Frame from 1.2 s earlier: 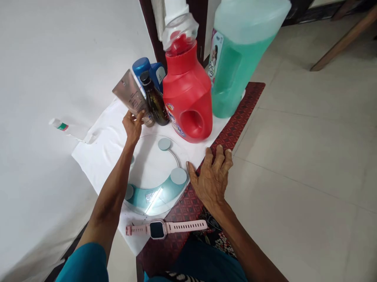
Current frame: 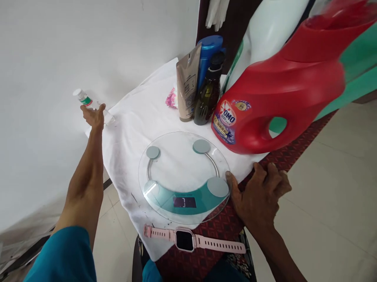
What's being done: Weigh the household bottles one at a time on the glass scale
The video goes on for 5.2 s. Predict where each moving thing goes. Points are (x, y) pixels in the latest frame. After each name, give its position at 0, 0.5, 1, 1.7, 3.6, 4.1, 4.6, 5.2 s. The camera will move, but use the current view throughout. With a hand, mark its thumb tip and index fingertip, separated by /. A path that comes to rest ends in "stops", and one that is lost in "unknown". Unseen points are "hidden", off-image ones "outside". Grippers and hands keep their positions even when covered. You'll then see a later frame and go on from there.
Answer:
small clear bottle with white cap: (96, 107) (127, 128) (164, 144) (167, 53) stops
red detergent bottle: (286, 92) (286, 92) (286, 92) (286, 92) (286, 92) (282, 84) (311, 64) (189, 151)
right hand: (225, 173)/(252, 161) (226, 172)/(249, 160) (237, 176)/(237, 169) (228, 163)/(227, 172) (232, 164)/(227, 176) (233, 168)/(225, 172) (235, 165)/(225, 168) (233, 165)/(227, 171)

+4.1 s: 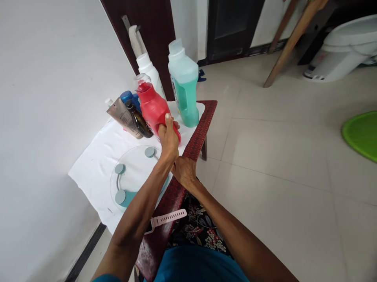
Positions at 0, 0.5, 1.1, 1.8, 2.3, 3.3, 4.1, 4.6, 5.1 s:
red detergent bottle: (157, 111) (143, 108) (108, 155) (110, 155) (110, 155) (63, 146) (58, 146) stops
left hand: (163, 113)/(173, 124) (126, 109)/(139, 127) (83, 167)/(100, 182) (73, 183)/(95, 184) (86, 186)/(102, 177) (44, 149)/(62, 160) (76, 141)/(67, 150) (122, 115)/(120, 122) unknown
right hand: (171, 161)/(171, 165) (168, 158)/(169, 163) (169, 159)/(172, 165) (170, 158)/(174, 168) (171, 159)/(176, 170) (168, 159)/(178, 171) (169, 158)/(177, 170) (169, 157)/(175, 169) (169, 158)/(174, 168)

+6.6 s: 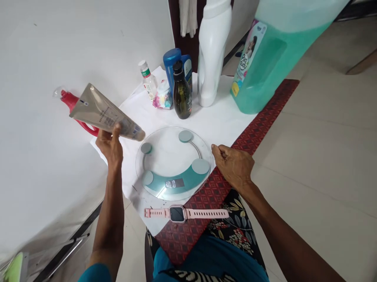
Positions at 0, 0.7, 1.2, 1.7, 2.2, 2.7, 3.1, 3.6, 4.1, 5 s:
beige squeeze tube: (105, 114) (98, 112) (98, 108) stops
pack of wet wipes: (163, 96) (163, 96) (163, 96) (165, 87) (161, 92) (162, 121) (162, 156) (164, 156) (164, 156) (111, 137)
left hand: (121, 124)/(118, 125) (104, 110)/(98, 122) (127, 109)/(116, 107) (169, 103)/(156, 93) (166, 103)/(154, 96) unknown

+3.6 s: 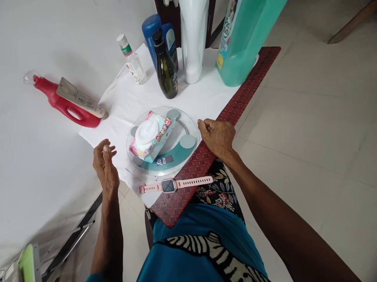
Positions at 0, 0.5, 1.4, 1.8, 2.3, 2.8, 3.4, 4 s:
small clear bottle with white cap: (133, 60) (133, 60) (133, 60) (133, 60) (131, 60) (120, 81) (149, 125) (147, 121)
pack of wet wipes: (151, 136) (151, 136) (99, 125) stops
left hand: (106, 145)/(109, 141) (153, 143)/(134, 126) (104, 127)/(88, 123) (120, 110)/(92, 100) (139, 56)/(124, 52) (129, 81)/(115, 78) (157, 129)/(141, 118) (110, 138)/(113, 135)

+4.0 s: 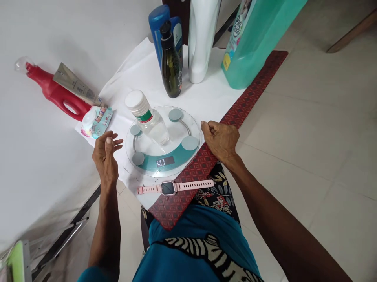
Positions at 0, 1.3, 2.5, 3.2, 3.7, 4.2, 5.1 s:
small clear bottle with white cap: (150, 120) (99, 76) stops
dark olive pump bottle: (171, 64) (171, 64) (149, 59) (150, 112) (150, 114) (150, 114) (104, 88)
left hand: (109, 137)/(113, 133) (116, 68)/(105, 75) (163, 54)/(148, 60) (167, 120)/(150, 113) (119, 136)/(120, 137) (166, 141)/(148, 122) (116, 92)/(106, 96)

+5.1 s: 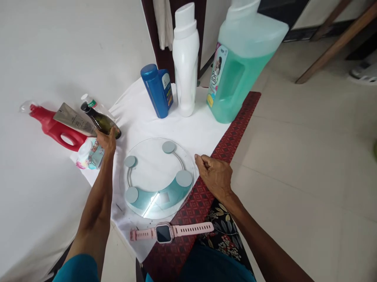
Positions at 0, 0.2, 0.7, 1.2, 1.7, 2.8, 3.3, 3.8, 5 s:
large translucent jug of green detergent: (240, 61) (240, 61) (240, 61) (230, 65) (200, 113) (105, 172) (138, 148) (138, 148) (112, 150)
left hand: (113, 124)/(104, 128) (115, 120)/(104, 125) (116, 155)/(115, 158) (116, 156)/(117, 162) (120, 160)/(121, 161) (121, 161)/(123, 160) (119, 161)/(122, 160) (117, 162)/(117, 162) (123, 188)/(141, 200)
right hand: (196, 156)/(205, 171) (196, 156)/(205, 171) (198, 154)/(205, 169) (233, 76)/(242, 78) (217, 110)/(248, 123) (119, 179)/(145, 191) (179, 136)/(189, 147) (187, 137)/(191, 154) (186, 135)/(187, 153)

